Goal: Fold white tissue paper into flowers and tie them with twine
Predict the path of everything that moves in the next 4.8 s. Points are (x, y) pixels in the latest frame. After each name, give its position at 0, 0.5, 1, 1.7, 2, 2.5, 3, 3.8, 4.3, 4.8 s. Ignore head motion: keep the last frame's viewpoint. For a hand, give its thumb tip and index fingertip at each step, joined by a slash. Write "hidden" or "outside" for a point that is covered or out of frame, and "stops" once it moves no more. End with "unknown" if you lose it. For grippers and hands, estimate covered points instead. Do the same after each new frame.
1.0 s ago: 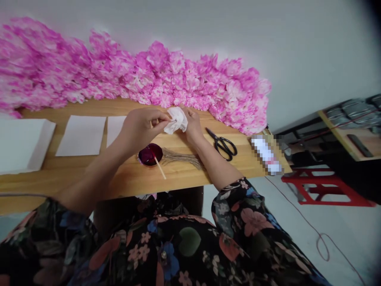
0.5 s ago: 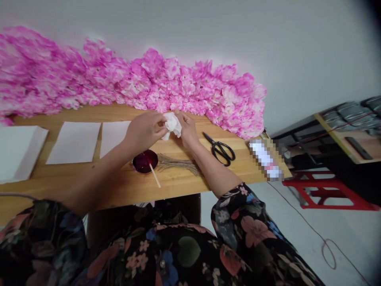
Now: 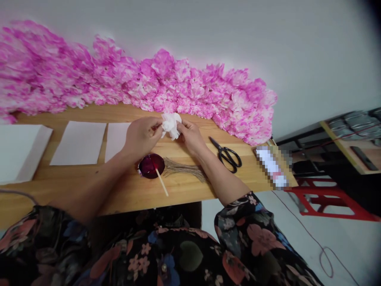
left hand: (161, 127)/(164, 127) (164, 130)/(165, 130) (161, 127)/(162, 128) (163, 126)/(164, 128) (161, 125)/(162, 128) (155, 119)/(164, 116) (156, 119)/(158, 119) (160, 124)/(161, 125) (154, 117)/(157, 117) (168, 125)/(162, 128)

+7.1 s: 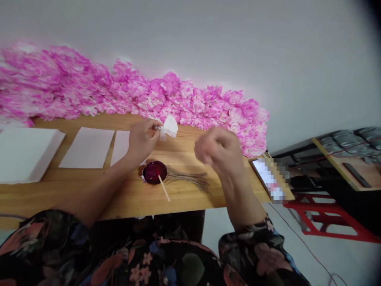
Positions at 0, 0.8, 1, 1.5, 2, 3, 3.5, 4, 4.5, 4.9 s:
white tissue paper flower: (168, 127) (170, 131) (171, 135) (171, 131) (169, 132) (171, 135) stops
left hand: (157, 131)/(162, 128) (161, 133)/(165, 128) (166, 131)/(167, 129) (169, 139)/(171, 140) (167, 135)/(167, 137) (170, 137)/(170, 137) (167, 137)/(168, 137) stops
right hand: (196, 143)/(199, 156) (172, 133)/(177, 140) (172, 131)/(178, 140) (176, 125)/(173, 138) (171, 133)/(171, 133) (172, 137)/(169, 136) (171, 138)/(166, 136) (172, 137)/(167, 138) stops

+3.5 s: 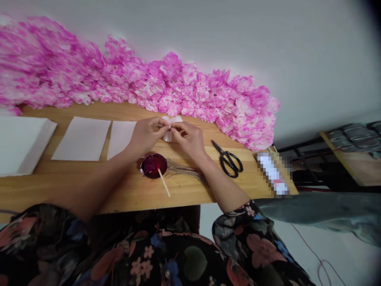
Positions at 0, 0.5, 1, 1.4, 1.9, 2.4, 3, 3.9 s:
left hand: (167, 128)/(168, 128) (169, 128)/(167, 129) (168, 129)/(168, 131) (169, 127)/(167, 129) (167, 125)/(164, 127) (167, 124)/(165, 127) (168, 120)/(166, 123) (167, 128)/(167, 133)
right hand: (172, 129)/(166, 127) (173, 128)/(167, 129) (172, 129)/(167, 129) (174, 127)/(169, 127) (180, 117)/(177, 124) (177, 121)/(178, 125) (176, 124)/(171, 121) (176, 122)/(173, 126)

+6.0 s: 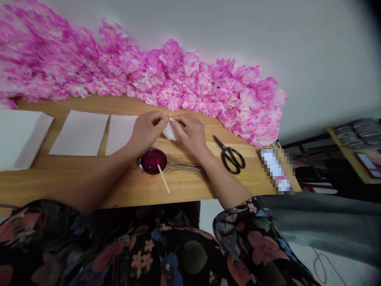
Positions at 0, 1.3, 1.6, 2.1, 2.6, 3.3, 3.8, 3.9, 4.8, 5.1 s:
white tissue paper flower: (170, 130) (171, 122) (172, 126) (169, 116) (175, 117) (175, 118) (175, 116) (175, 116) (174, 123) (173, 125)
left hand: (166, 119)/(165, 126) (164, 116)/(164, 120) (166, 120)/(166, 124) (159, 110)/(158, 118) (166, 112)/(161, 124) (166, 120)/(165, 126) (158, 109)/(157, 118) (158, 108)/(156, 116) (164, 114)/(167, 116) (164, 117)/(169, 118)
right hand: (170, 120)/(169, 122) (177, 113)/(174, 118) (175, 113)/(176, 124) (186, 107)/(176, 118) (181, 114)/(180, 123) (182, 110)/(181, 120) (181, 112)/(181, 121) (181, 112)/(181, 120) (180, 112)/(178, 121) (178, 114)/(179, 124)

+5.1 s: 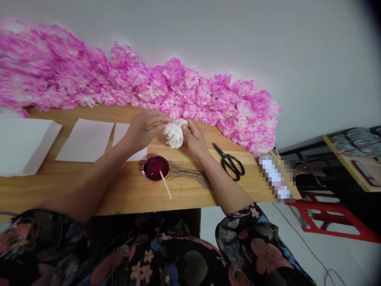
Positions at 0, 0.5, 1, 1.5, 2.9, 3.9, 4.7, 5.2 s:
white tissue paper flower: (175, 133) (177, 133) (181, 123) (176, 120) (170, 120) (175, 129) (174, 128) (175, 133)
left hand: (167, 126)/(172, 126) (168, 129)/(171, 132) (160, 117)/(162, 120) (170, 128)/(165, 129) (163, 125)/(164, 111) (172, 131)/(172, 130) stops
right hand: (180, 123)/(181, 132) (182, 121)/(181, 130) (188, 117)/(187, 124) (179, 122)/(179, 121) (200, 166)/(204, 169) (175, 130)/(179, 138) (174, 133)/(171, 137) (175, 134)/(172, 135)

